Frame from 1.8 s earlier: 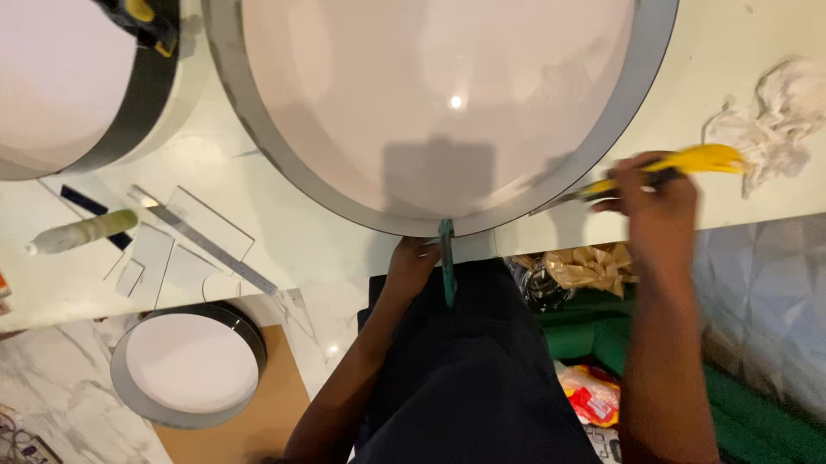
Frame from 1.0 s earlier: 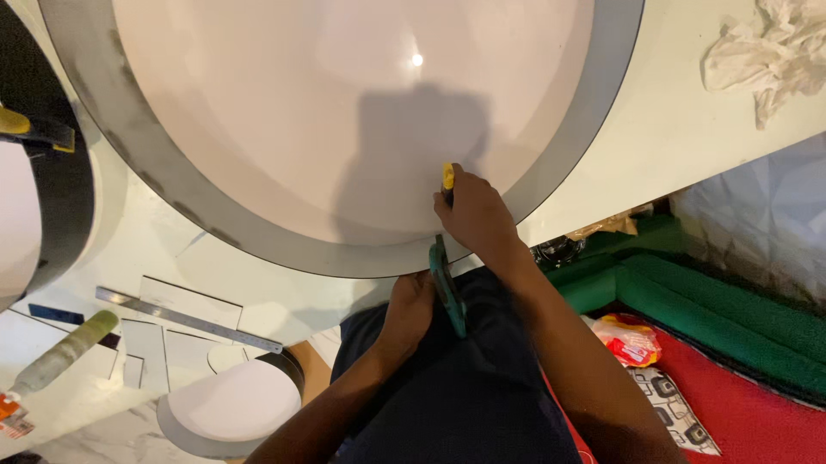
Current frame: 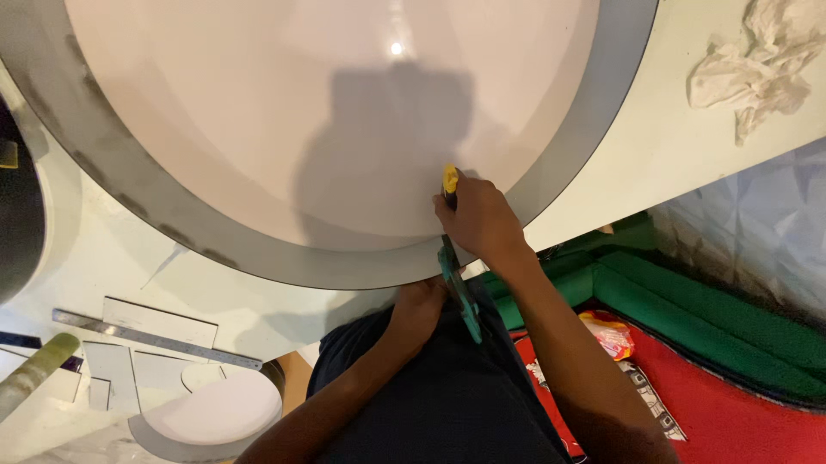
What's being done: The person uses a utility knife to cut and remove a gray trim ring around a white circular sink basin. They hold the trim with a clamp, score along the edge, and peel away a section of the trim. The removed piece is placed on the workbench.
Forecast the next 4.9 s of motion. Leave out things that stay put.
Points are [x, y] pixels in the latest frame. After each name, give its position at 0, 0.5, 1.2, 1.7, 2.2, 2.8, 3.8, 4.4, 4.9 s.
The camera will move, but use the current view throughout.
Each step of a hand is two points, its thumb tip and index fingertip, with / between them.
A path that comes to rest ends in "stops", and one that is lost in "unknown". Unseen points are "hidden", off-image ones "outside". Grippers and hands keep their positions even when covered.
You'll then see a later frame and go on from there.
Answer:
yellow and black utility knife: [449, 193] [439, 193] [488, 183] [453, 188] [448, 188] [456, 187] [453, 193] [456, 188] [450, 187]
left hand: [458, 277]/[461, 266] [455, 287]/[453, 274] [453, 271]/[453, 257] [454, 278]/[464, 280] [455, 285]/[464, 278] [457, 290]/[465, 273] [454, 273]/[462, 270] [450, 272]/[453, 279] [454, 273]/[453, 287]
right hand: [444, 199]/[453, 190] [430, 191]/[443, 172] [467, 195]/[485, 198] [445, 196]/[457, 179] [441, 195]/[448, 188] [447, 198]/[457, 193] [442, 206]/[454, 204] [449, 197]/[457, 193] [440, 193]/[453, 187]

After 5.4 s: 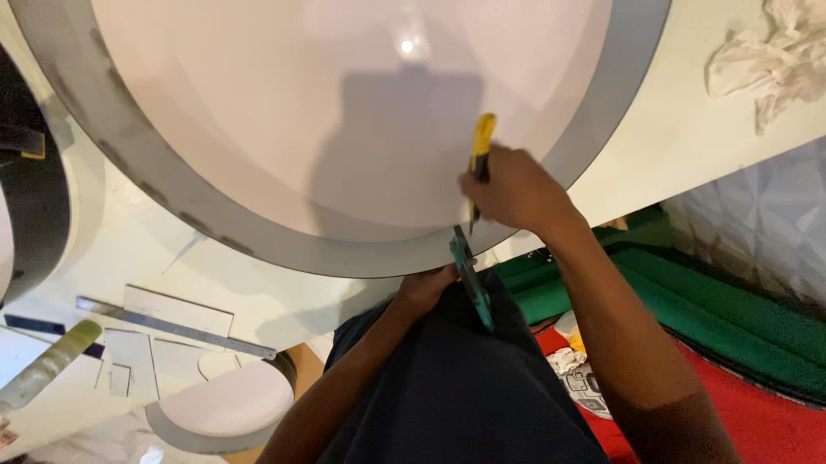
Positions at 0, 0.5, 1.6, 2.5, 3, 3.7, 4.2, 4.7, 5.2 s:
yellow and black utility knife: [480, 165] [552, 183] [498, 217] [480, 211] [484, 215] [531, 242] [489, 217] [487, 218] [508, 248]
left hand: [466, 263]/[461, 280] [427, 256]/[469, 253] [470, 215]/[499, 227] [475, 224]/[498, 243] [475, 221]/[501, 240] [471, 231]/[488, 237] [472, 218]/[493, 234] [472, 220]/[494, 235] [466, 228]/[481, 237]
right hand: [464, 181]/[482, 192] [546, 189]/[538, 182] [500, 215]/[503, 219] [490, 232]/[496, 236] [503, 242]/[495, 227] [560, 279]/[544, 235] [497, 228]/[500, 223] [489, 224]/[498, 225] [542, 282]/[509, 258]

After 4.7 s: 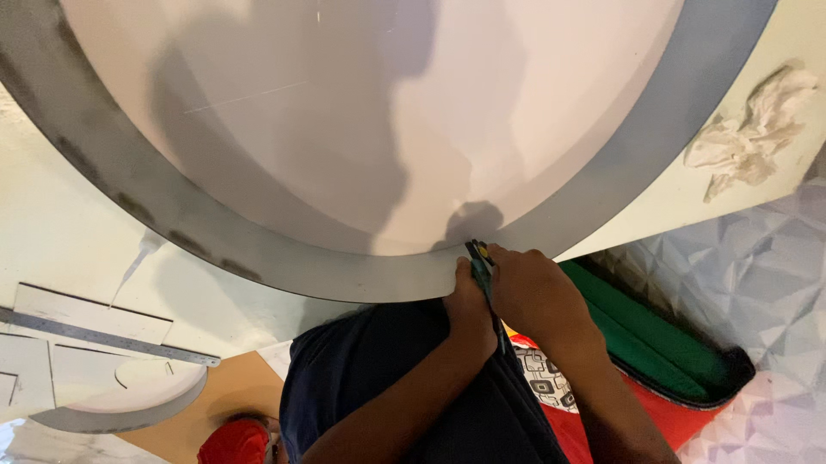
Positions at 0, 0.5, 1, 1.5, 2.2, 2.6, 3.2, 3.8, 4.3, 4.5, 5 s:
yellow and black utility knife: [485, 254] [513, 297] [515, 274] [487, 256] [484, 252] [486, 252] [540, 297] [485, 251] [483, 250] [483, 251] [526, 313]
left hand: [461, 245]/[474, 259] [457, 255]/[464, 261] [462, 258]/[473, 258] [468, 247]/[472, 257] [471, 249]/[480, 262] [464, 243]/[474, 259] [459, 260]/[474, 267] [462, 243]/[471, 257] [462, 248]/[470, 258] [457, 250]/[463, 257] [462, 255]/[455, 253]
right hand: [490, 264]/[492, 260] [544, 339]/[511, 306] [537, 316]/[521, 266] [499, 274]/[495, 261] [494, 260]/[498, 266] [489, 272]/[496, 270] [561, 332]/[546, 291] [497, 268]/[492, 260] [495, 276]/[488, 255] [499, 273]/[485, 256] [590, 369]/[519, 307]

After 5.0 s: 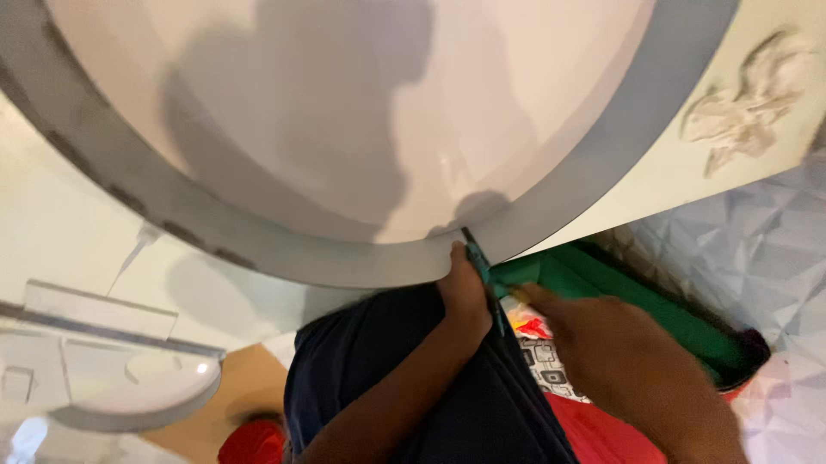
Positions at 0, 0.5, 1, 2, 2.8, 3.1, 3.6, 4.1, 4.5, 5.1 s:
yellow and black utility knife: [520, 295] [491, 244] [479, 240] [586, 313] [585, 333] [576, 331] [531, 270] [476, 238] [469, 235] [469, 235]
left hand: [457, 243]/[452, 242] [456, 231]/[460, 240] [454, 234]/[459, 238] [454, 243]/[474, 252] [456, 242]/[469, 244] [450, 235]/[463, 235] [453, 244]/[471, 258] [459, 234]/[463, 246] [462, 231]/[478, 242] [452, 235]/[464, 241]
right hand: [586, 347]/[514, 290] [505, 260]/[495, 251] [484, 249]/[487, 252] [599, 340]/[584, 295] [590, 354]/[585, 321] [589, 355]/[581, 317] [538, 287]/[515, 250] [490, 253]/[486, 247] stops

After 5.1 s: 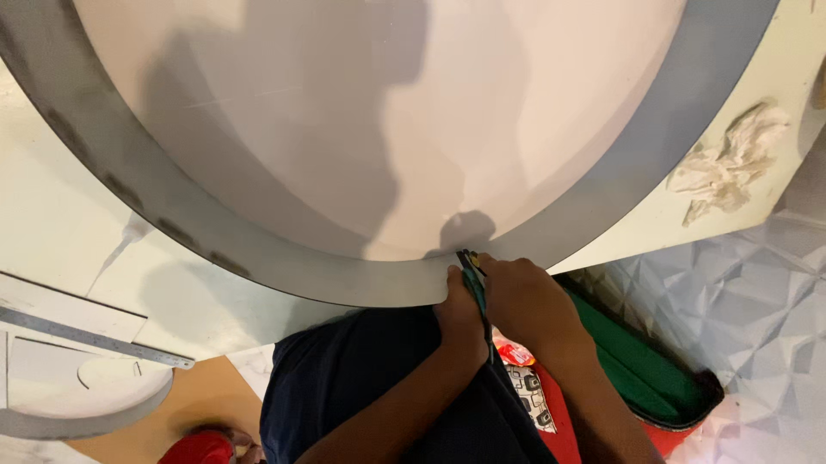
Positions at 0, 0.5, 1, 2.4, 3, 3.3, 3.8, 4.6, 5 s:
yellow and black utility knife: [476, 262] [514, 348] [572, 319] [551, 235] stops
green C-clamp: [478, 296] [478, 296] [478, 296] [448, 302] [447, 297] [448, 300] [441, 295] [444, 280] [449, 277]
left hand: [453, 258]/[463, 265] [453, 269]/[452, 269] [452, 262]/[468, 279] [419, 229]/[426, 221] [404, 205]/[419, 200] [429, 234]/[436, 227] [415, 225]/[410, 217] [421, 230]/[421, 219] [427, 225]/[430, 214]
right hand: [488, 282]/[484, 275] [543, 379]/[502, 345] [582, 342]/[578, 328] [463, 340]/[450, 324] [450, 333]/[443, 329] [437, 345]/[443, 336] [446, 311]/[430, 296] [451, 291]/[433, 284] [457, 285]/[450, 291]

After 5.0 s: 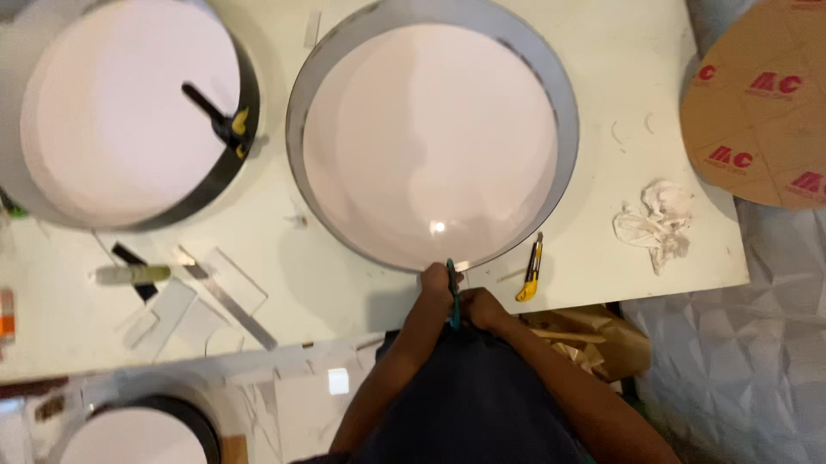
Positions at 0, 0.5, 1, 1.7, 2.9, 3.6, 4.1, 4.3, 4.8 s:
green C-clamp: [453, 294] [450, 294] [451, 296] [447, 299] [591, 275] [590, 246] stops
left hand: [441, 269]/[447, 272] [437, 266]/[447, 271] [439, 267]/[447, 271] [442, 267]/[445, 273] [437, 268]/[441, 273] [443, 271]/[451, 272] [432, 258]/[437, 281] [435, 249]/[431, 273] [443, 277]/[439, 281]
right hand: [459, 302]/[455, 309] [456, 304]/[451, 310] [453, 308]/[444, 301] [444, 324]/[447, 291] [607, 289]/[608, 283] [603, 261]/[611, 253] stops

